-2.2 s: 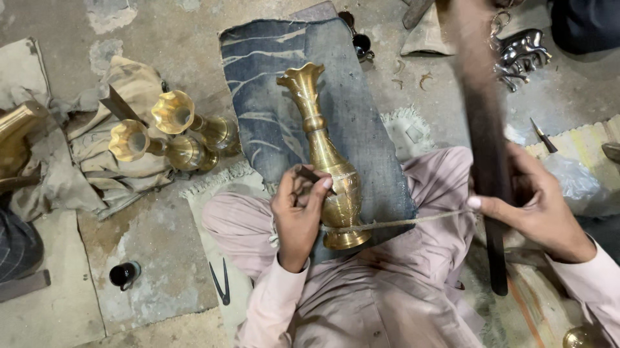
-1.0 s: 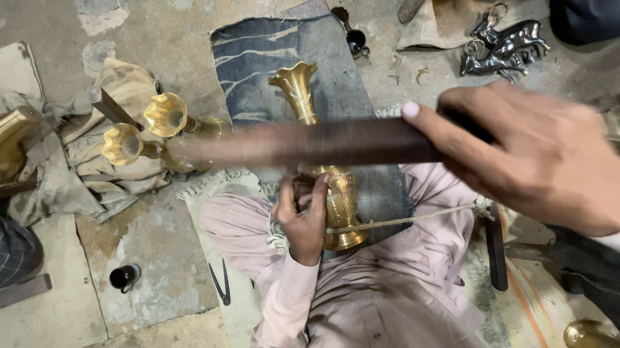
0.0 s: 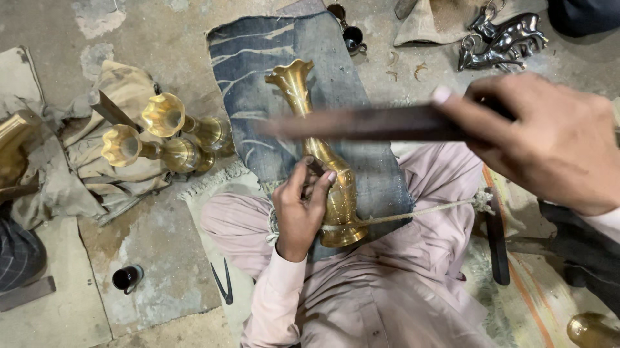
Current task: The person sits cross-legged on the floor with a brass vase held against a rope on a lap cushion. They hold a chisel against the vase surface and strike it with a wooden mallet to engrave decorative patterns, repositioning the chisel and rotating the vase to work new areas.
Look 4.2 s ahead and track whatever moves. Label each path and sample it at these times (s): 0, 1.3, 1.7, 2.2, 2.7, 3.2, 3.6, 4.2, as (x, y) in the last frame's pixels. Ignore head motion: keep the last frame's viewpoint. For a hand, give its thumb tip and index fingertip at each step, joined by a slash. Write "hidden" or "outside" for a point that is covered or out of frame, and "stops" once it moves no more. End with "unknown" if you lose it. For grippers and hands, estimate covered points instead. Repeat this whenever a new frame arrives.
small metal chisel: (316, 168) (326, 184) (328, 182) (325, 191) (326, 191) (327, 191) (328, 191) (333, 196)
flat dark wooden mallet stick: (387, 124) (391, 161) (378, 151) (380, 169) (380, 176) (383, 177) (383, 165) (381, 177)
left hand: (328, 173)/(318, 160) (335, 185)/(330, 179) (337, 187)/(330, 178) (334, 189)/(331, 178) (336, 192)/(331, 183) (335, 196)/(330, 183) (335, 196)/(328, 189) (336, 201)/(329, 183)
right hand: (475, 134)/(439, 102) (463, 162)/(444, 128) (452, 165)/(455, 129) (454, 171)/(448, 130) (450, 175)/(438, 148) (452, 180)/(436, 151) (459, 183)/(449, 156) (465, 187)/(445, 167)

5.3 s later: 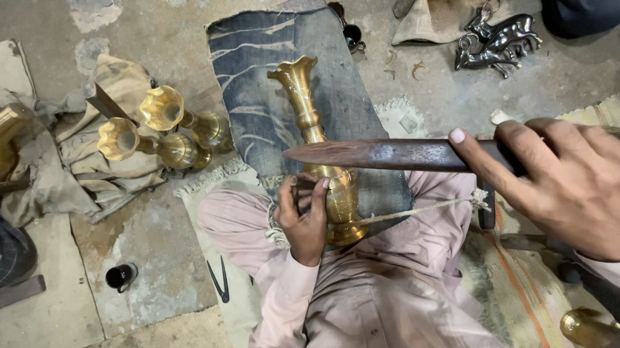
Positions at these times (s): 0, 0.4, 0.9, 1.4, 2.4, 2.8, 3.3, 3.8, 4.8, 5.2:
small metal chisel: (307, 181) (306, 205) (312, 188) (319, 178) (325, 183) hidden hidden hidden (307, 196) (311, 182)
flat dark wooden mallet stick: (407, 155) (381, 171) (377, 157) (389, 154) (385, 127) (372, 182) (367, 181) (372, 180) (358, 162) (351, 147)
left hand: (323, 182)/(303, 170) (320, 186)/(308, 178) (327, 181)/(320, 177) (335, 180)/(323, 174) (334, 189)/(325, 179) (332, 195)/(334, 184) (330, 197)/(325, 187) (330, 198)/(326, 190) (323, 186)/(312, 183) (329, 184)/(314, 174)
right hand: (506, 169)/(460, 138) (475, 160)/(420, 135) (467, 151)/(426, 129) (472, 163)/(444, 131) (443, 175)/(443, 131) (445, 173)/(431, 149) (442, 179)/(413, 153) (458, 177)/(419, 151) (449, 158)/(393, 114) (443, 161)/(407, 130)

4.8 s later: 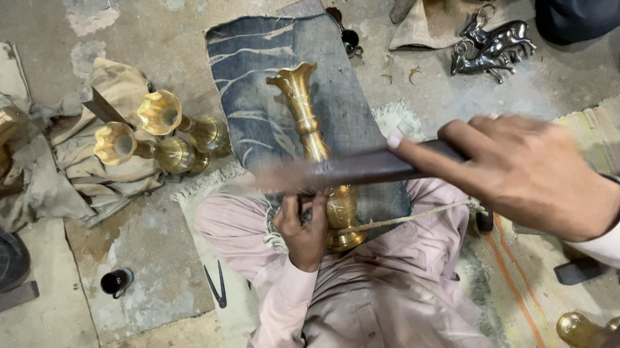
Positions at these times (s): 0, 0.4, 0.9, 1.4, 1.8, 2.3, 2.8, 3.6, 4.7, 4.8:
engraved brass vase: (317, 154) (317, 154) (317, 154) (317, 154) (317, 154) (317, 154) (317, 154) (317, 154) (321, 172) (319, 169)
small metal chisel: (305, 200) (309, 187) hidden hidden hidden (323, 196) (252, 216) (256, 222) (276, 131) (277, 131)
flat dark wooden mallet stick: (356, 167) (349, 151) (369, 176) (371, 178) (370, 178) (358, 150) (399, 136) (411, 159) (433, 165) (438, 163)
left hand: (321, 190)/(310, 187) (327, 188)/(312, 178) (331, 194)/(326, 180) (332, 198)/(331, 188) (338, 199)/(334, 189) (336, 199)/(324, 187) (271, 206)/(261, 203) (256, 200)/(256, 191) (314, 117)/(306, 109) (313, 118)/(307, 110)
right hand: (447, 163)/(392, 120) (441, 165)/(405, 135) (450, 184)/(433, 135) (436, 181)/(419, 143) (431, 186)/(419, 142) (446, 176)/(415, 149) (449, 185)/(445, 137) (391, 189)/(391, 171) (420, 202)/(420, 183) (425, 200)/(426, 184)

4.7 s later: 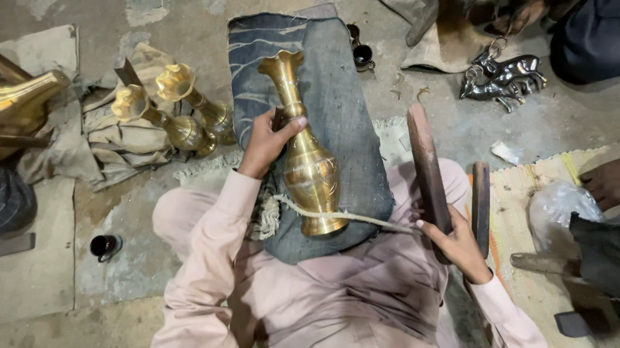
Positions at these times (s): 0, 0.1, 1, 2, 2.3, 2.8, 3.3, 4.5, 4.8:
engraved brass vase: (304, 147) (305, 147) (307, 187) stops
small metal chisel: (278, 119) (280, 120) (290, 121) (373, 206) (375, 206) (373, 215) (375, 216) (366, 207) (367, 207)
flat dark wooden mallet stick: (430, 181) (436, 180) (512, 204) (454, 230) (440, 237) (472, 258) (492, 252) (415, 241) (439, 249)
left hand: (314, 109)/(310, 104) (314, 111)/(311, 106) (296, 131)/(302, 116) (349, 218)/(390, 203) (352, 217)/(390, 205) (348, 221)/(388, 216) (348, 221)/(388, 216) (345, 213)/(379, 202) (341, 213)/(377, 203)
right hand: (412, 216)/(416, 199) (418, 216)/(423, 202) (439, 256)/(451, 236) (419, 265)/(438, 249) (424, 268)/(460, 242) (419, 258)/(458, 249) (406, 254)/(436, 244) (408, 257)/(435, 247) (412, 250)/(449, 239)

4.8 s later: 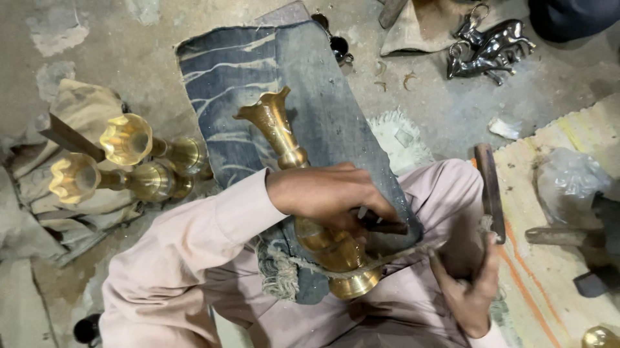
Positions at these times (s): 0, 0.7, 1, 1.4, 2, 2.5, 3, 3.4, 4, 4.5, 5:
small metal chisel: (386, 227) (381, 225) (377, 223) (375, 218) (364, 197) (361, 190) (354, 180) (345, 176) (331, 178) (324, 178) (322, 185)
flat dark wooden mallet stick: (461, 246) (457, 242) (459, 239) (434, 219) (468, 162) (473, 146) (431, 161) (438, 152) (423, 115) (396, 103) (387, 112)
left hand: (358, 239)/(395, 220) (361, 234)/(397, 221) (357, 232)/(395, 217) (360, 230)/(387, 210) (359, 220)/(376, 186) (358, 216)/(370, 179) (356, 204)/(358, 167) (350, 201)/(342, 163) (344, 198)/(334, 162) (341, 196)/(329, 167) (339, 202)/(322, 170)
right hand: (432, 252)/(468, 233) (435, 251)/(463, 228) (447, 241)/(464, 229) (446, 236)/(469, 213) (459, 215)/(487, 171) (467, 211)/(477, 160) (473, 195)/(475, 136) (478, 185)/(469, 122) (473, 163)/(454, 92) (455, 150)/(424, 79) (465, 152)/(416, 86)

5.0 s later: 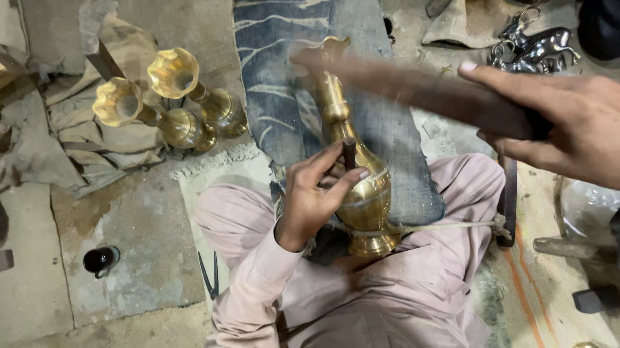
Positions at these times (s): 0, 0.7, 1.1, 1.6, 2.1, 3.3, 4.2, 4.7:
engraved brass vase: (348, 155) (346, 153) (344, 143) (344, 145) (349, 141) stops
small metal chisel: (349, 154) (307, 123) (305, 99) (302, 110) (326, 142) (361, 131) (360, 129) (357, 134)
flat dark wooden mallet stick: (426, 92) (476, 153) (481, 167) (473, 163) (491, 137) (468, 115) (497, 67) (487, 78)
left hand: (362, 173)/(351, 140) (327, 123)/(324, 122) (342, 100)/(320, 99) (331, 109)/(314, 116) (338, 159)/(333, 133) (368, 153)/(355, 114) (367, 153)/(353, 115) (367, 158)/(359, 125)
right hand: (495, 143)/(462, 68) (491, 220)/(501, 169) (480, 231)/(490, 195) (474, 224)/(483, 177) (503, 212)/(511, 160) (544, 150)/(553, 92) (535, 130)/(534, 68) (532, 132)/(535, 69)

